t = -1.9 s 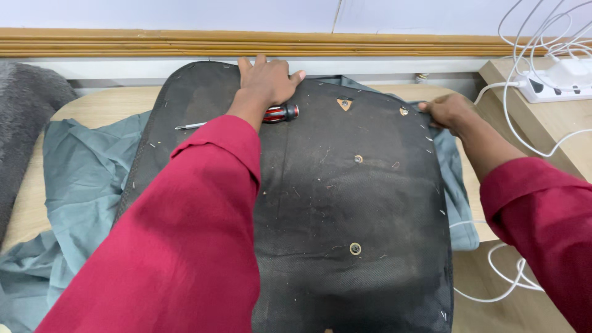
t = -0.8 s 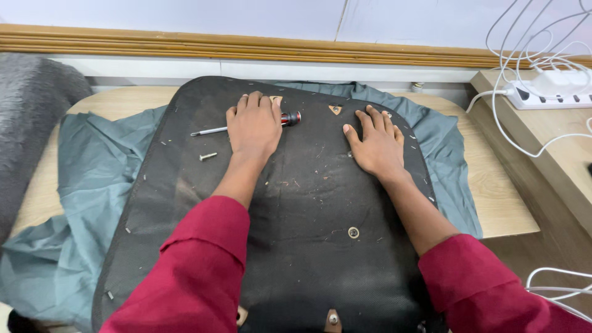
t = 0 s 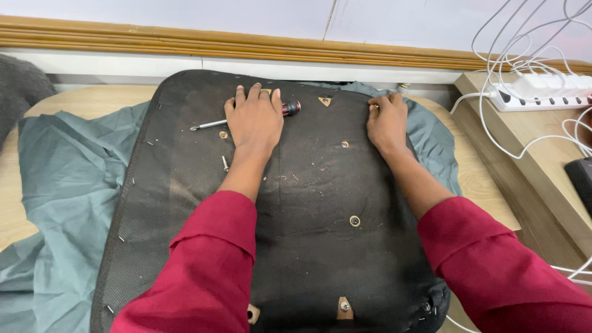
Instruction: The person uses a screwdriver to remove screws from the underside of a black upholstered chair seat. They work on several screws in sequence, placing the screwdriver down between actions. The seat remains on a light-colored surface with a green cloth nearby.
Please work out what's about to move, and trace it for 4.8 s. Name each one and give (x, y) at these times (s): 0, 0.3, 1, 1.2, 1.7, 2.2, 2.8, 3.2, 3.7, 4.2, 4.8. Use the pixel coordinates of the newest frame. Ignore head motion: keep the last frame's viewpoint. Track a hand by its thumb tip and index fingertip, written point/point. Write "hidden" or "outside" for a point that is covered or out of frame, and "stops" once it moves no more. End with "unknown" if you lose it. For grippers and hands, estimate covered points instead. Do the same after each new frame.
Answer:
red and black screwdriver: (283, 110) (283, 110) (293, 110) (292, 114) (290, 122) (295, 120) (316, 115) (324, 108) (299, 67) (284, 52) (280, 57)
left hand: (275, 94)/(265, 95) (280, 95)/(269, 94) (296, 95)/(274, 101) (294, 96)/(281, 105) (289, 102)/(277, 104) (261, 94)/(250, 82) (268, 101)/(250, 92) (265, 107)/(268, 106) (267, 110)/(266, 102) (268, 103)/(264, 103) (269, 102)/(263, 101)
right hand: (369, 107)/(370, 102) (378, 106)/(380, 105) (370, 107)/(371, 105) (373, 105)/(377, 103) (307, 138)/(315, 105) (321, 133)/(324, 113) (344, 127)/(347, 109) (361, 103)/(366, 93) (318, 36)/(330, 12) (287, 48)/outside (283, 50)/outside

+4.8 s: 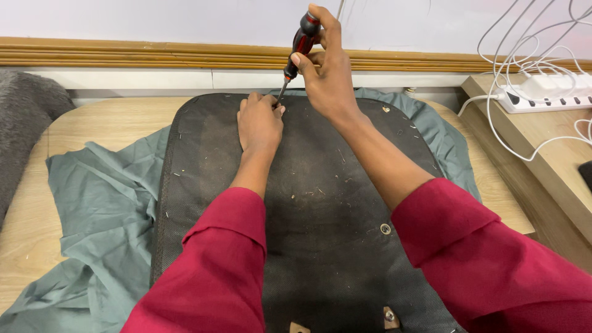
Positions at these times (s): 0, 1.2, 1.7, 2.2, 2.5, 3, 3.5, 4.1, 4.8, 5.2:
red and black screwdriver: (294, 63) (293, 59) (281, 55) (281, 55) (284, 57) (285, 59) (288, 59) (294, 58) (286, 58) (288, 61)
right hand: (298, 57)/(319, 7) (286, 36)/(305, 7) (269, 43)/(281, 5) (278, 38)/(279, 4) (282, 35)/(284, 2) (275, 47)/(288, 9) (296, 40)/(298, 9) (296, 39)/(304, 7) (284, 43)/(296, 6) (286, 43)/(297, 9)

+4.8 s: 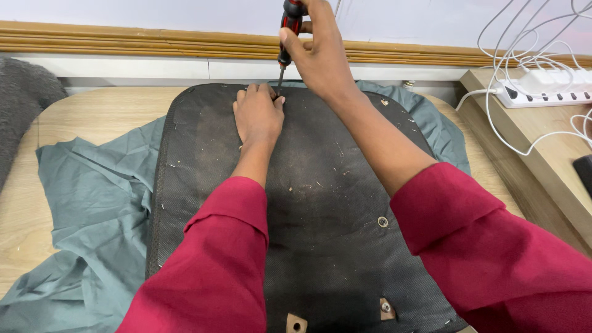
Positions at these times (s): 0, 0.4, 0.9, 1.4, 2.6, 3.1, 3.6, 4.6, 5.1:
red and black screwdriver: (286, 50) (287, 53) (289, 50) (293, 52) (288, 52) (287, 53) (288, 51) (293, 52) (358, 121)
right hand: (284, 34)/outside (286, 34)/outside (293, 31)/outside (299, 32)/outside (294, 34)/outside (286, 35)/outside (293, 34)/outside (289, 43)/(307, 3) (379, 97)/(390, 85)

